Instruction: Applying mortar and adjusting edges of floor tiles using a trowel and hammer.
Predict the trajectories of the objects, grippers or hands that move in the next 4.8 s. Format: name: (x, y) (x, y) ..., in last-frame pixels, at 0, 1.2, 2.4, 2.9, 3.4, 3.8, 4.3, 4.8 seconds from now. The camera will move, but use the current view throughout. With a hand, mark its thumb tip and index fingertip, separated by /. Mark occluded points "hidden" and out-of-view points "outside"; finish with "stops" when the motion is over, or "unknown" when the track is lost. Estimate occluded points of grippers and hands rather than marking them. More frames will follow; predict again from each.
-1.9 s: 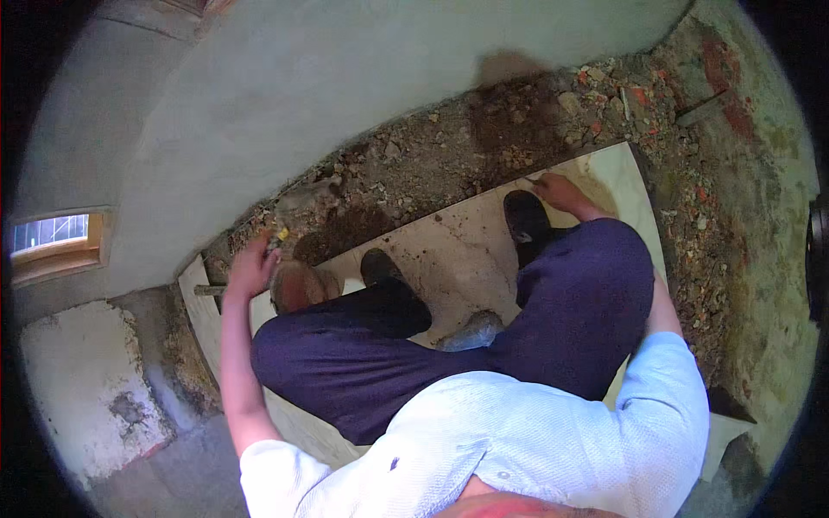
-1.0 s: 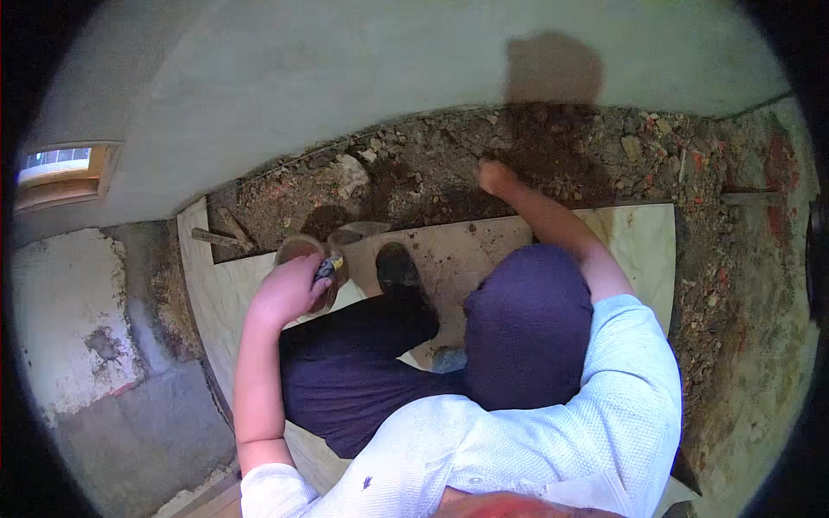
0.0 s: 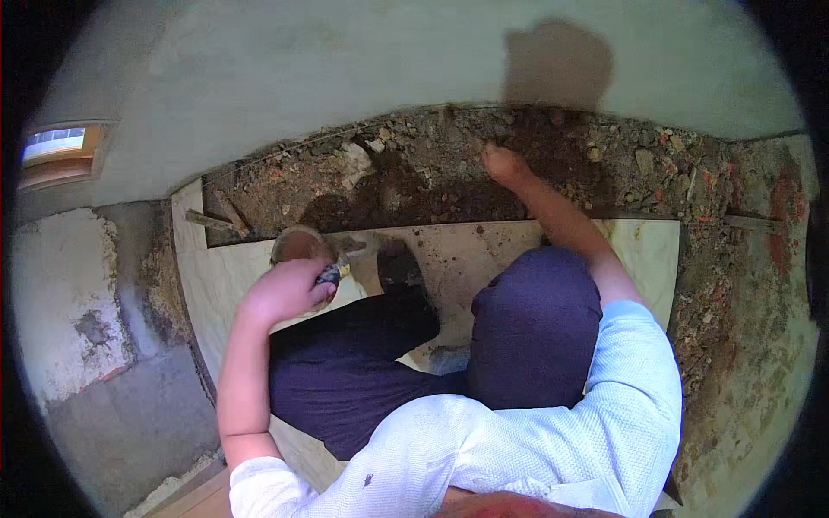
small hammer with thin metal shaft: (471, 139) (471, 147) (529, 218) (449, 119) (459, 122) (419, 126) (474, 136) (497, 167)
mason's trowel with wrapped handle: (341, 259) (359, 220) (426, 197) (324, 239) (290, 275) (295, 295) (308, 284) (308, 289)
left hand: (329, 286)/(323, 267) (349, 245)/(340, 233) (428, 216)/(426, 225) (323, 250)/(301, 240) (293, 310)/(276, 301) (297, 330)/(282, 317) (308, 321)/(293, 310) (307, 326)/(293, 314)
right hand: (483, 151)/(493, 152) (482, 169)/(492, 167) (539, 248)/(544, 242) (472, 152)/(477, 151) (472, 155)/(479, 157) (441, 159)/(450, 164) (484, 165)/(492, 169) (503, 184)/(514, 186)

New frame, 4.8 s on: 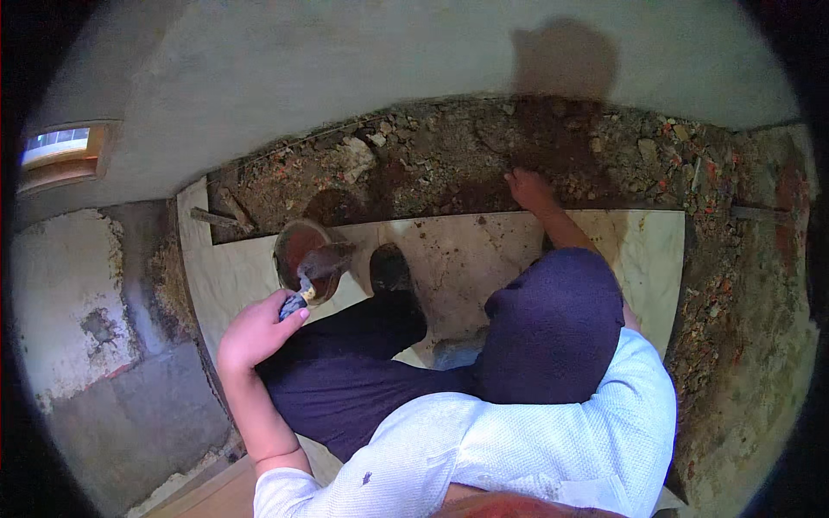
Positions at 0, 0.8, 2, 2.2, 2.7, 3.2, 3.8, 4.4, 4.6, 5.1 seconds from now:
small hammer with thin metal shaft: (499, 158) (526, 148) (516, 163) (513, 160) (493, 117) (497, 146) (492, 140) (476, 103) (490, 119) (479, 109)
right hand: (505, 175)/(516, 177) (532, 165)/(541, 166) (525, 180)/(534, 186) (519, 180)/(530, 186) (503, 148)/(513, 155) (504, 161)/(515, 167) (502, 156)/(513, 156) (492, 133)/(502, 135) (502, 143)/(513, 144) (493, 142)/(504, 144)

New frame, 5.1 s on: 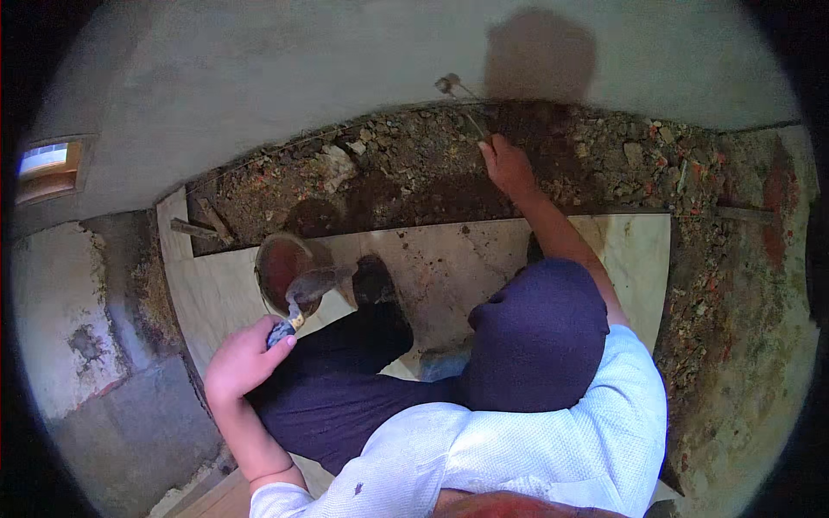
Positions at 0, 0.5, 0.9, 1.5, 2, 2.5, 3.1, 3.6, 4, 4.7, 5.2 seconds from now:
small hammer with thin metal shaft: (468, 115) (477, 107) (481, 150) (520, 132) (528, 136) (547, 175) (567, 209) (646, 203) (613, 205) (655, 202) (635, 213)
mason's trowel with wrapped handle: (294, 303) (292, 301) (293, 304) (296, 304) (288, 310) (302, 298) (410, 200) (439, 230) stops
left hand: (292, 341)/(280, 328) (291, 338)/(279, 327) (291, 342)/(279, 330) (292, 343)/(281, 332) (286, 345)/(274, 334) (305, 332)/(289, 318) (402, 227)/(397, 227) (443, 247)/(439, 247) (444, 250)/(436, 244) (441, 242)/(435, 243) (435, 243)/(423, 243)
right hand: (482, 149)/(493, 151) (488, 138)/(501, 143) (494, 166)/(506, 166) (523, 151)/(532, 152) (525, 152)/(530, 159) (543, 198)/(551, 199) (565, 229)/(570, 230) (638, 221)/(630, 225) (608, 221)/(610, 226) (643, 217)/(642, 217) (625, 227)/(623, 233)

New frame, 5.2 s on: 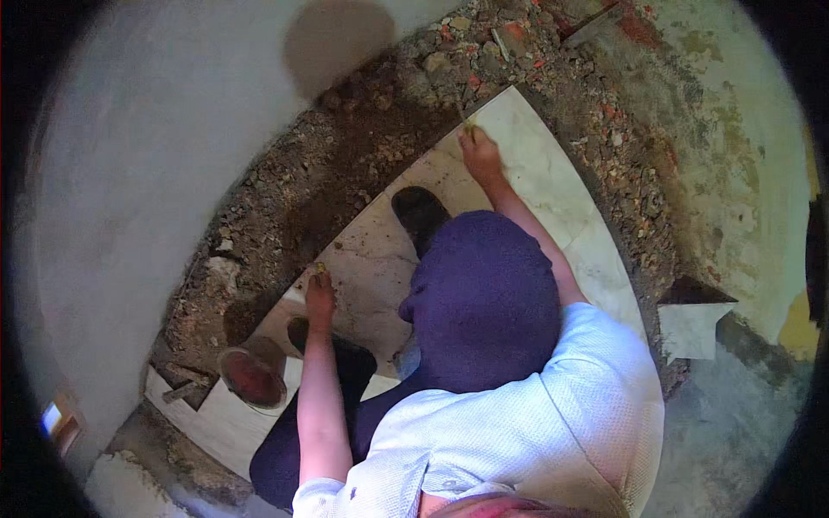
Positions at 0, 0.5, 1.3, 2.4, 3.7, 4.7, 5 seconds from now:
small hammer with thin metal shaft: (461, 111) (437, 120) (447, 83) (456, 47) (458, 111) (439, 136) (425, 141)
mason's trowel with wrapped handle: (319, 262) (321, 245) (334, 242) (335, 239) (331, 238) stops
left hand: (327, 273)/(322, 279) (335, 264)/(325, 262) (345, 250)/(341, 258) (344, 243)/(352, 258) (341, 242)/(343, 250) (339, 248)/(339, 252) (343, 253)/(338, 254)
right hand: (460, 131)/(467, 136) (441, 138)/(449, 140) (444, 107)/(449, 114) (450, 84)/(449, 85) (457, 123)/(460, 130) (440, 158)/(447, 162) (431, 163)/(439, 166)

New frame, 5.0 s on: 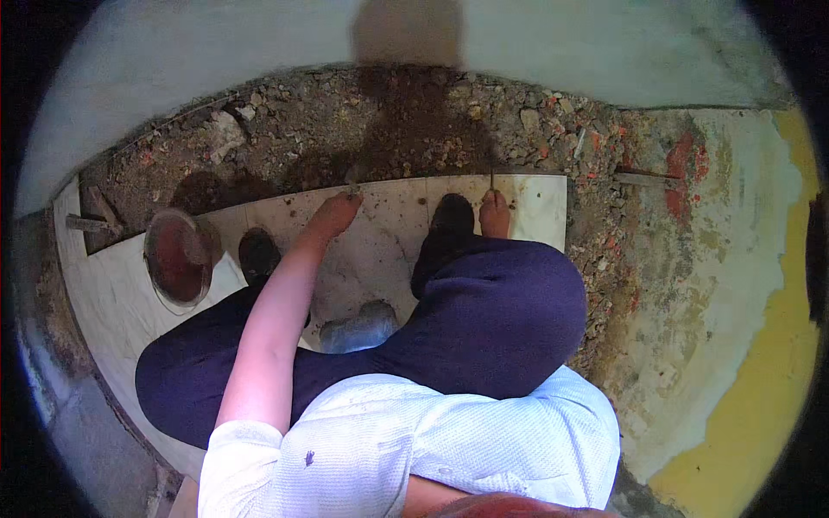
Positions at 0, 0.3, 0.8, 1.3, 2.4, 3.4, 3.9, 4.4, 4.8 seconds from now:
small hammer with thin metal shaft: (492, 175) (469, 169) (506, 177) (536, 198) (532, 294) (532, 276) (523, 215) (521, 145) (537, 105)
mason's trowel with wrapped handle: (354, 185) (345, 179) (404, 215) (362, 168) (420, 224) (479, 176) (381, 142) (176, 207) (206, 261)
left hand: (363, 204)/(351, 201) (353, 198)/(341, 197) (396, 236)/(383, 225) (368, 191)/(351, 186) (413, 230)/(406, 216) (482, 194)/(466, 184) (381, 175)/(362, 162) (195, 270)/(175, 233) (215, 320)/(193, 292)
right hand: (485, 194)/(485, 200) (472, 190)/(473, 197) (503, 188)/(500, 195) (528, 215)/(520, 220) (519, 302)/(508, 306) (518, 299)/(506, 298) (514, 239)/(507, 243) (516, 159)/(512, 161) (523, 132)/(517, 142)

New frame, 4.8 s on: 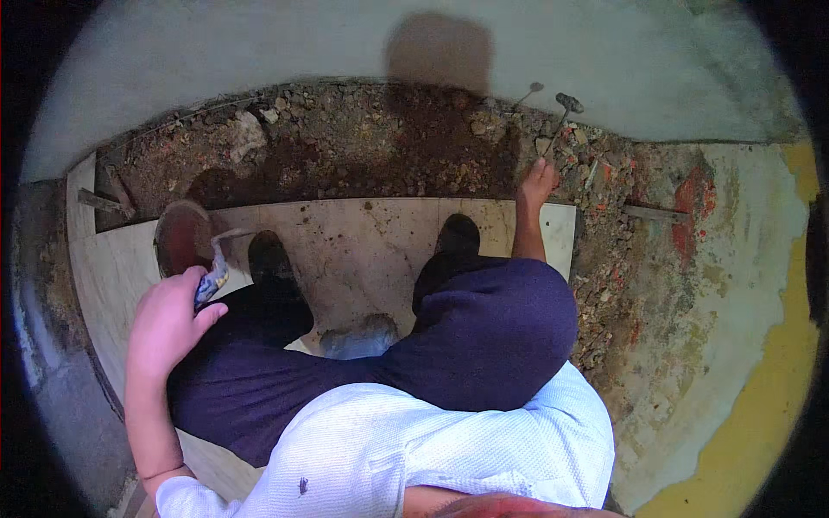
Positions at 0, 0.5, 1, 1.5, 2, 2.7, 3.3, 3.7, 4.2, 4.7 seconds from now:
small hammer with thin metal shaft: (556, 132) (533, 119) (534, 117) (498, 151) (512, 145) (491, 137) (541, 102) (522, 106) (539, 122) (501, 139)
left hand: (219, 311)/(201, 281) (222, 311)/(205, 275) (214, 322)/(191, 295) (216, 321)/(193, 295) (224, 309)/(201, 283) (218, 311)/(198, 284) stops
right hand: (541, 158)/(534, 168) (523, 150)/(525, 152) (512, 145)/(513, 150) (499, 171)/(501, 179) (513, 165)/(518, 175) (506, 153)/(511, 162) (524, 128)/(521, 134) (507, 135)/(513, 137) (511, 141)/(511, 146) (503, 144)/(514, 142)

